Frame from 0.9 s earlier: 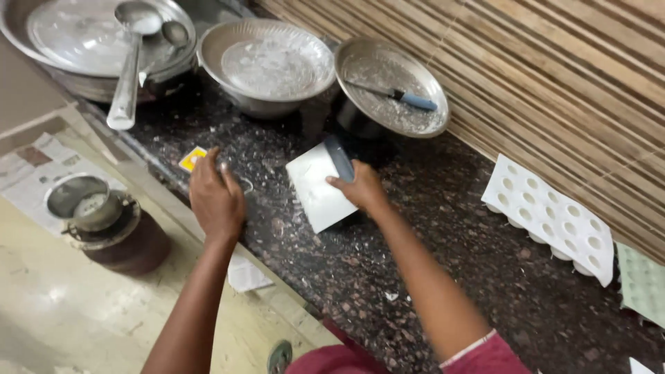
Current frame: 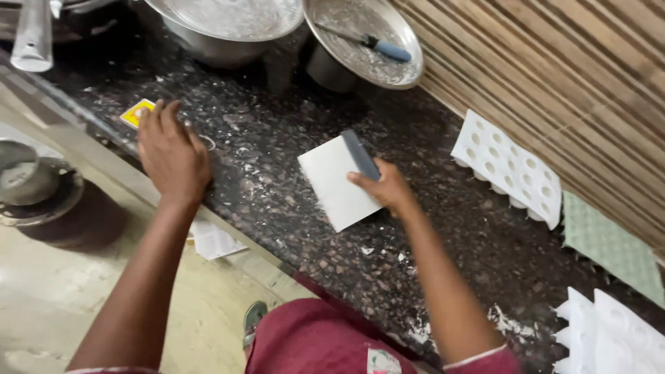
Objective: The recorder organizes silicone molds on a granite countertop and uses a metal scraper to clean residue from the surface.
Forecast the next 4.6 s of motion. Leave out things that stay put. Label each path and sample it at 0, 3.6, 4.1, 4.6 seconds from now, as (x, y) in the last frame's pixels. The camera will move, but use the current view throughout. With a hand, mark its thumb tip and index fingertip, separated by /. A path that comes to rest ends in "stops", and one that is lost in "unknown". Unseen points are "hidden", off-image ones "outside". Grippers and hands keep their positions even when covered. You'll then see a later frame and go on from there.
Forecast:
metal scraper with dark handle: (340, 181) (543, 339) (561, 338) (489, 260)
right hand: (361, 179)/(368, 167) (557, 344)/(559, 332) (567, 335)/(577, 343) (496, 265)/(510, 264)

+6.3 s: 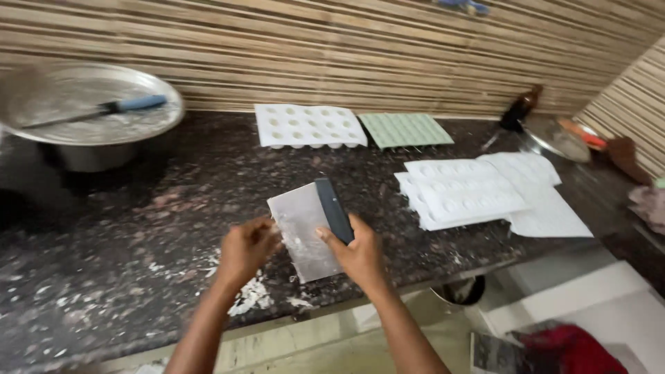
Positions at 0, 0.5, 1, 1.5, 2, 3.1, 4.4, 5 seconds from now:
metal scraper with dark handle: (310, 229) (302, 244) (372, 189) (304, 214) (315, 279) (395, 227) (160, 212) (61, 241)
pile of white shavings: (250, 295) (267, 272) (239, 284) stops
left hand: (277, 233)/(276, 230) (179, 244)/(169, 232) (115, 280)/(77, 268) (110, 284)/(64, 273) (105, 275)/(61, 268) (98, 275)/(55, 272) outside outside
right hand: (319, 230)/(331, 223) (307, 238)/(322, 232) (376, 186)/(383, 186) (312, 213)/(314, 200) (342, 258)/(327, 252) (399, 224)/(404, 210) (164, 206)/(173, 190) (64, 235)/(69, 214)

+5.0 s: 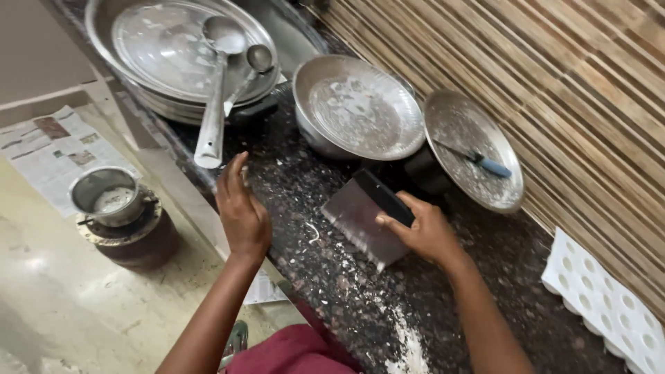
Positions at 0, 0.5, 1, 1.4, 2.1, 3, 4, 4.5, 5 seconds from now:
metal scraper with dark handle: (369, 217) (298, 172) (327, 201) (342, 266) (329, 254) (362, 246) (392, 333) (399, 353) (438, 322)
yellow and red matchbox: hidden (244, 182) (241, 182) (235, 181) (242, 185) (245, 186) (244, 191) (255, 195) (262, 188)
left hand: (245, 186)/(242, 154) (232, 192)/(216, 159) (229, 190)/(216, 161) (218, 181)/(212, 158) (231, 196)/(228, 166) (232, 195)/(230, 167) (234, 200)/(236, 173) (246, 191)/(253, 178) (249, 185)/(260, 179)
right hand: (378, 220)/(386, 202) (328, 181)/(307, 161) (359, 211)/(341, 190) (376, 256)/(348, 258) (371, 250)/(346, 243) (408, 259)/(377, 241) (433, 330)/(401, 322) (444, 349)/(407, 340) (457, 343)/(452, 297)

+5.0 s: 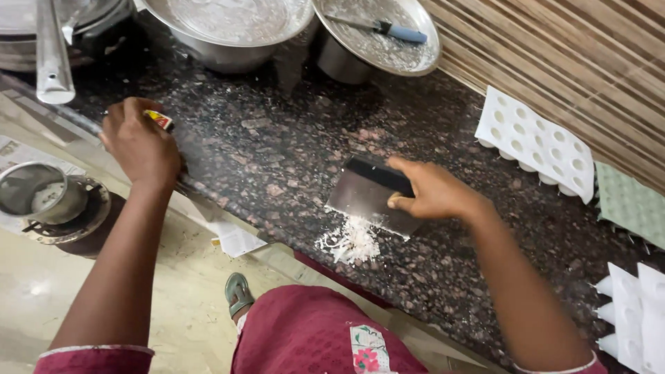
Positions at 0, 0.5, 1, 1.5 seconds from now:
metal scraper with dark handle: (375, 196) (393, 210) (357, 224) (355, 236)
yellow and red matchbox: (158, 121) (163, 119) (163, 120) (161, 138)
pile of white shavings: (352, 240) (351, 238) (337, 248) (343, 259)
left hand: (147, 124)/(156, 114) (151, 124)/(161, 113) (152, 121)/(160, 113) (266, 184)/(237, 144)
right hand: (393, 207)/(383, 171) (401, 218)/(404, 180) (366, 232)/(365, 200) (346, 227)/(369, 212)

